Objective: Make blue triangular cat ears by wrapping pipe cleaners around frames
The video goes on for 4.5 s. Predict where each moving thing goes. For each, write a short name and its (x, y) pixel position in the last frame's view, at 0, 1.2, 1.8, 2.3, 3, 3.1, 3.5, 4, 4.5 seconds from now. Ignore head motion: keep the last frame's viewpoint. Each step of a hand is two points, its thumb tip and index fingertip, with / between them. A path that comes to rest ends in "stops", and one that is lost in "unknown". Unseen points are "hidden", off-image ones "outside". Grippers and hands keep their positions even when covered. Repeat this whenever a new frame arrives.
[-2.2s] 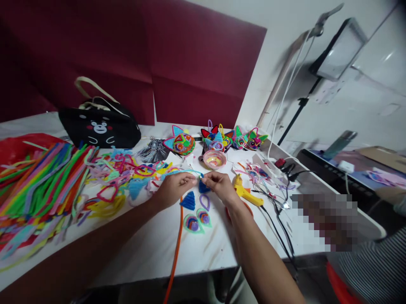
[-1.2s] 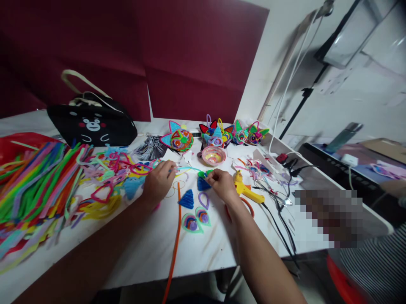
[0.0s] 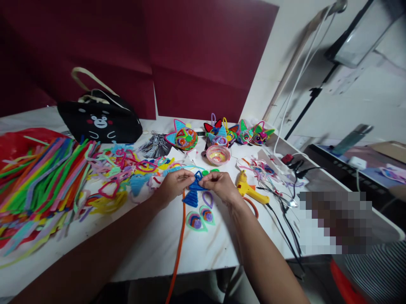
right hand: (198, 185)/(202, 183) (204, 179)/(201, 177) (200, 181)/(199, 176) (203, 177)/(202, 179) (203, 178)/(202, 180) (202, 179)/(201, 180) (201, 180)/(201, 179) (201, 181)/(200, 179) (202, 184)/(202, 183)

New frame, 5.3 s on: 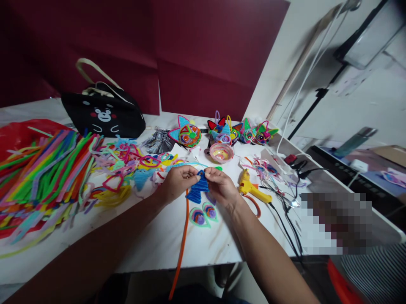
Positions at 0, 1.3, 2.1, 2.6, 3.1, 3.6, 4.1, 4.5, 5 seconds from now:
left hand: (201, 178)/(199, 177) (194, 178)/(196, 180) (194, 172)/(193, 172) (194, 176)/(195, 176) (195, 177)/(197, 178) (194, 172)/(194, 170) (199, 177)/(197, 183) (198, 178)/(192, 184) (199, 181)/(195, 186)
right hand: (206, 174)/(208, 175) (203, 178)/(203, 182) (221, 171)/(217, 165) (203, 176)/(202, 176) (205, 176)/(203, 179) (210, 171)/(207, 173) (204, 173)/(202, 177) (202, 175)/(200, 177) (218, 168)/(216, 169)

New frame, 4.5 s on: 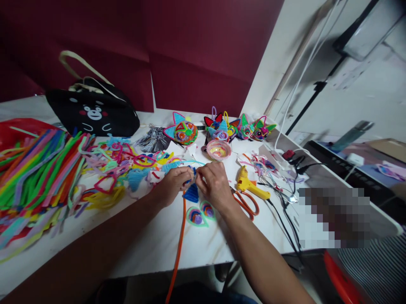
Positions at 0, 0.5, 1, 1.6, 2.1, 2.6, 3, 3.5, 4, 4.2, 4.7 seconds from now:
left hand: (194, 177)/(188, 183) (195, 180)/(190, 186) (198, 173)/(195, 181) (198, 180)/(197, 181) (198, 179)/(197, 181) (186, 173)/(184, 169) (188, 174)/(184, 171) (189, 176)/(187, 171) (191, 174)/(186, 173) (194, 174)/(187, 174) (194, 170)/(194, 169)
right hand: (198, 174)/(197, 176) (215, 166)/(213, 167) (211, 169)/(209, 169) (203, 172)/(205, 177) (204, 172)/(206, 175) (204, 171)/(206, 173) (203, 173)/(204, 176) (204, 175)/(204, 177) (204, 175)/(205, 177) (204, 174)/(204, 175) (200, 175)/(201, 176)

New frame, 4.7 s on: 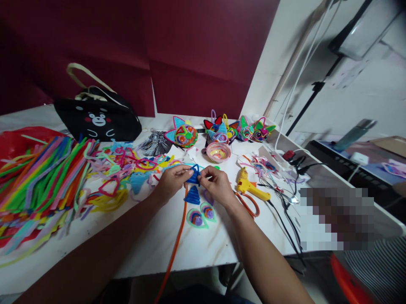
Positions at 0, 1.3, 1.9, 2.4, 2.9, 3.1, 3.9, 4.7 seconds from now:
left hand: (194, 172)/(194, 171) (198, 177)/(196, 174) (197, 177)/(196, 174) (197, 179)/(197, 181) (195, 176)/(195, 176) (195, 176)/(196, 174) (195, 178)/(196, 177) (197, 177)/(193, 177)

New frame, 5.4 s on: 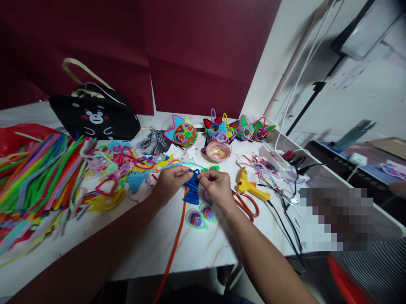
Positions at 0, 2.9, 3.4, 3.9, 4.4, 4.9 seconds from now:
left hand: (195, 174)/(192, 174) (195, 177)/(193, 182) stops

